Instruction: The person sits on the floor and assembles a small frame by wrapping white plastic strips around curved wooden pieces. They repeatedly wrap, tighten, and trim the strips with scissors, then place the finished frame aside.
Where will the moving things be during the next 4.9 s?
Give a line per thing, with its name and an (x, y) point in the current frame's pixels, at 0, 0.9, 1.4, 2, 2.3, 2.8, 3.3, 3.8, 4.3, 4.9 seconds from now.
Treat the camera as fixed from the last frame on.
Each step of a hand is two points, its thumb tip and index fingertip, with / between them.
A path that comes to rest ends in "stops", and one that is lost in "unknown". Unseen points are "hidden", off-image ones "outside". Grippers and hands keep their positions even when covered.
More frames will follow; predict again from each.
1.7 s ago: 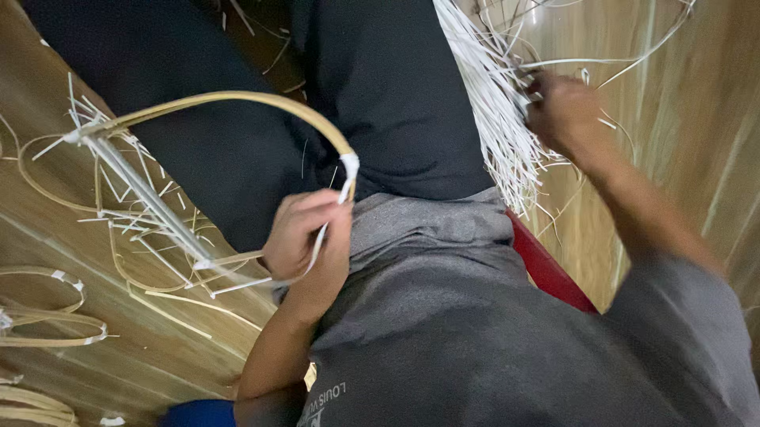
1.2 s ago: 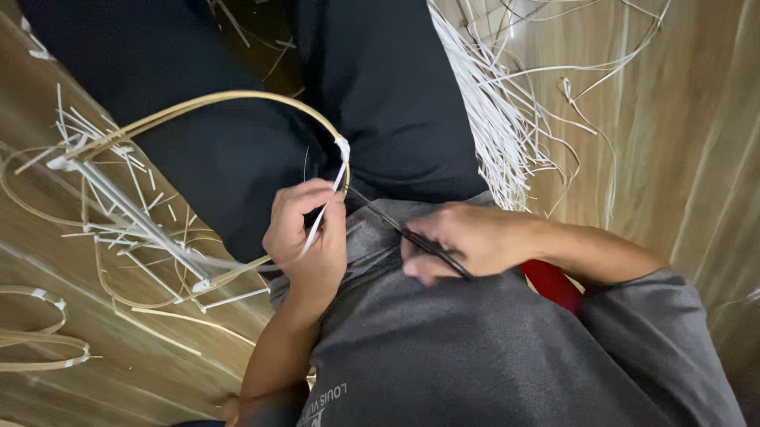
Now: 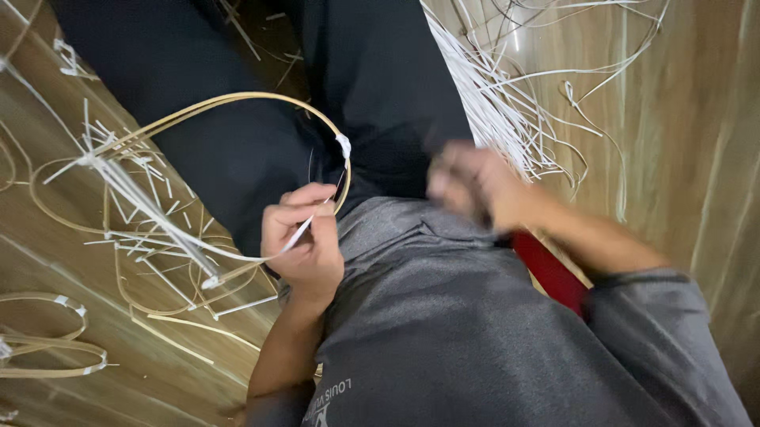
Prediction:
curved wooden frame with white bindings: (220, 178) (238, 202) (242, 190) (245, 213) (245, 218) (240, 172) (286, 223) (325, 202) (315, 215) (320, 202)
black scissors: (457, 180) hidden hidden (548, 267) stops
white plastic strip: (267, 257) (270, 230) (296, 213) (334, 225) (350, 234) (364, 186) (306, 272) (298, 266) (353, 291) (334, 280)
left hand: (323, 201)/(314, 207) (336, 217)/(327, 217) (183, 238)/(187, 239) (318, 225)/(322, 221) (339, 234)/(333, 236) (319, 182)/(318, 179) (271, 312)/(289, 297) (292, 279)/(315, 272) (295, 289)/(308, 283) (306, 272)/(312, 275)
right hand: (427, 178)/(434, 189) (418, 172)/(407, 112) (412, 192)/(408, 185) (390, 243)/(362, 194) (371, 249)/(369, 237) (406, 222)/(389, 217) (326, 295)/(280, 280) (323, 278)/(310, 286) (394, 309)/(398, 315) (368, 308)/(391, 302)

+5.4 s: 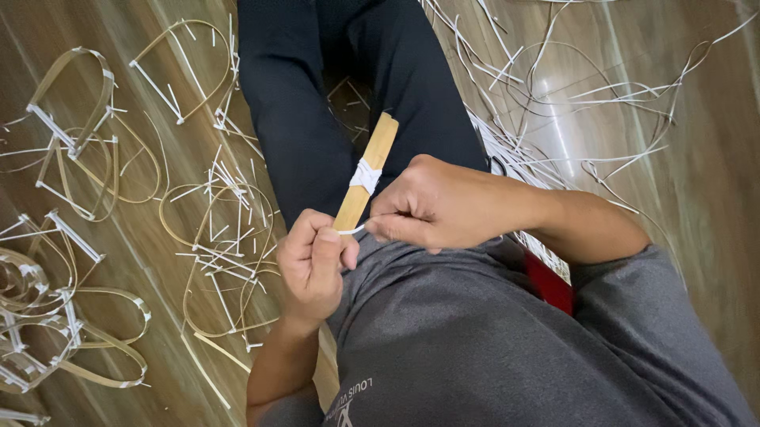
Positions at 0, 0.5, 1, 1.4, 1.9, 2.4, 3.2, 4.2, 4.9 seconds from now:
curved wooden frame with white bindings: (366, 178) (361, 176) (355, 177) (413, 203) (380, 175) (375, 148) (305, 143) (333, 162) (354, 166)
white plastic strip: (351, 230) (346, 227) (338, 232) (334, 227) (286, 202) (310, 252) (344, 61) (374, 215) (348, 207)
left hand: (328, 228)/(339, 240) (323, 221)/(339, 241) (314, 229)/(333, 245) (353, 246)/(369, 268) (325, 229)/(350, 233) (384, 228)/(391, 222) (276, 204)/(304, 185) (357, 223)/(348, 215) (329, 214)/(337, 223)
right hand: (373, 235)/(389, 243) (369, 229)/(373, 235) (366, 230)/(361, 232) (324, 206)/(316, 210) (324, 193)/(311, 169) (365, 263)/(327, 242) (371, 116)/(343, 113) (368, 249)/(353, 202) (356, 215)/(375, 220)

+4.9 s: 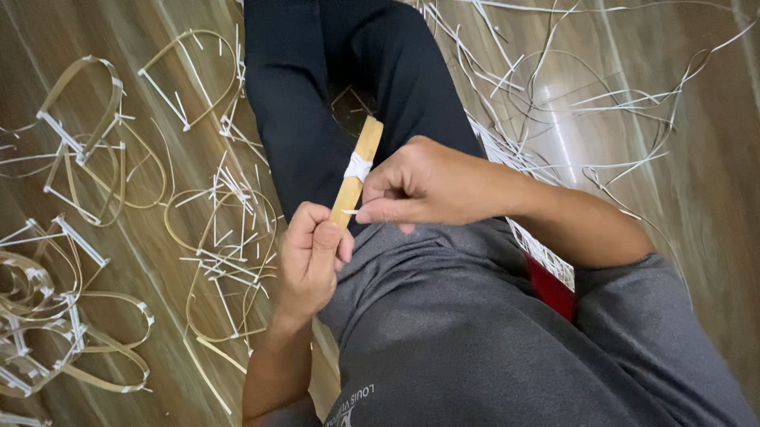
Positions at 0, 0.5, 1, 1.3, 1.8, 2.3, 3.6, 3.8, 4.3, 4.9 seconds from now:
curved wooden frame with white bindings: (357, 172) (364, 174) (364, 178) (358, 181) (355, 176) (361, 180) (348, 171) (361, 169) (339, 169) (277, 165)
white plastic strip: (351, 212) (363, 223) (348, 226) (338, 230) (342, 229) (340, 234) (299, 223) (303, 233) (315, 259) (339, 206)
left hand: (332, 219)/(341, 229) (356, 220)/(358, 241) (329, 221)/(341, 240) (319, 226)/(331, 245) (323, 226)/(330, 243) (323, 231)/(333, 248) (329, 231)/(346, 225) (368, 238)/(377, 240) (293, 199)/(301, 214) (235, 216)/(245, 231)
right hand: (359, 220)/(378, 225) (372, 228)/(393, 222) (364, 233)/(379, 220) (355, 237)/(366, 225) (357, 237)/(368, 229) (360, 239)/(368, 230) (359, 265)/(342, 225) (352, 248)/(328, 225) (366, 253)/(354, 241) (406, 266)/(398, 239)

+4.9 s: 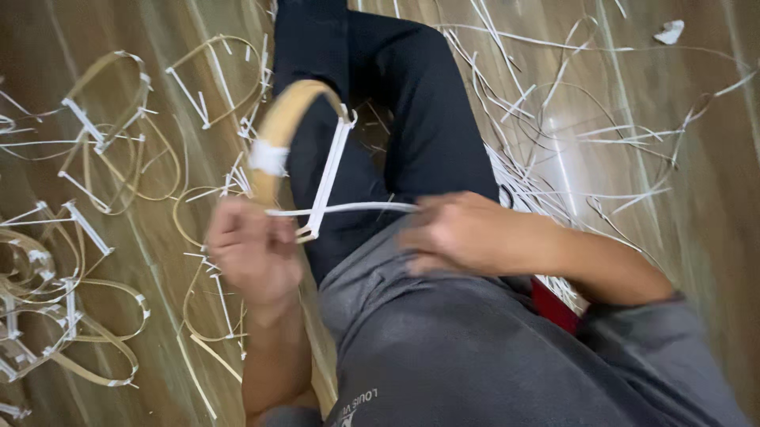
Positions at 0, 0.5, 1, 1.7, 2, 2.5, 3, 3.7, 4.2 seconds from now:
curved wooden frame with white bindings: (303, 164) (365, 174) (415, 206) (349, 173) (309, 158) (341, 157) (251, 166) (412, 195) (334, 168)
white plastic strip: (356, 208) (367, 231) (347, 234) (257, 225) (322, 268) (359, 273) (259, 200) (354, 219) (283, 207)
left hand: (258, 208)/(265, 223) (344, 225)/(343, 239) (362, 255)/(371, 261) (376, 234)/(380, 229) (353, 214)/(345, 205) (341, 218)/(342, 228) (222, 207)/(235, 223) (366, 247)/(371, 255) (306, 224)/(317, 217)
right hand: (415, 272)/(408, 246) (368, 256)/(362, 223) (346, 223)/(338, 218) (379, 247)/(360, 198) (348, 252)/(333, 235) (392, 238)/(364, 225) (451, 220)/(441, 173) (342, 211)/(336, 204) (345, 208)/(334, 185)

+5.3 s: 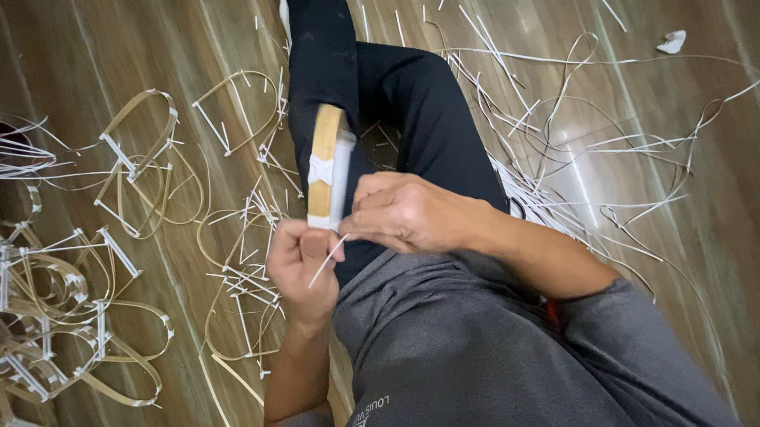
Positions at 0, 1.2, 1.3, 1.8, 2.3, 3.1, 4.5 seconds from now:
curved wooden frame with white bindings: (329, 168) (420, 214) (417, 229) (327, 177) (341, 187) (322, 181) (296, 227)
white plastic strip: (329, 257) (350, 240) (339, 245) (241, 239) (326, 244) (333, 229) (238, 186)
left hand: (311, 231)/(319, 240) (372, 266)/(379, 270) (364, 266)/(376, 274) (319, 235)/(328, 225) (290, 231)/(308, 231) (321, 235)/(316, 232) (207, 194)/(217, 200)
right hand: (355, 244)/(344, 233) (343, 229)/(342, 221) (332, 230)/(333, 218) (359, 240)/(343, 201) (351, 258)/(335, 243) (351, 238)/(352, 234) (479, 323)/(445, 305)

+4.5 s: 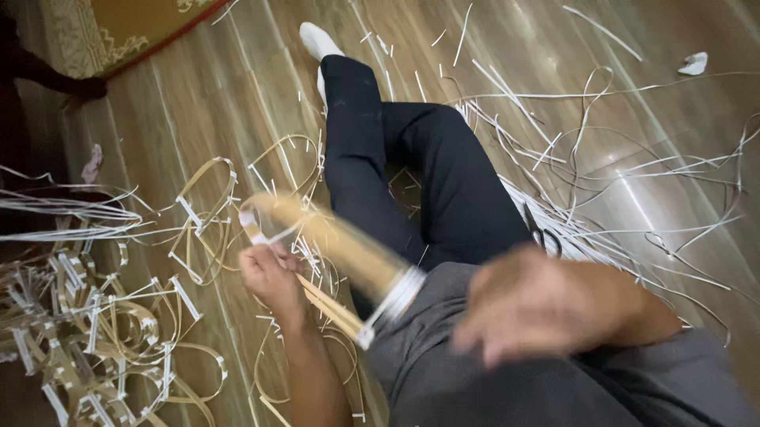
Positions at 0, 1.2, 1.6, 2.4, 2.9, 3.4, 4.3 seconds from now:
curved wooden frame with white bindings: (332, 267) (384, 333) (384, 328) (382, 332) stops
white plastic strip: (283, 232) (443, 270) (419, 274) (398, 259) (405, 288) (411, 270) (410, 255)
left hand: (257, 241)/(266, 245) (398, 259)/(380, 239) (414, 266)/(411, 263) (402, 277)/(400, 273) (401, 283)/(395, 261) (404, 276)/(403, 274) (406, 260)/(406, 260)
right hand: (489, 342)/(457, 327) (411, 250)/(400, 249) (408, 250)/(398, 248) (407, 253)/(397, 253) (413, 257)/(401, 254) (415, 257)/(400, 250) (417, 254)/(400, 244)

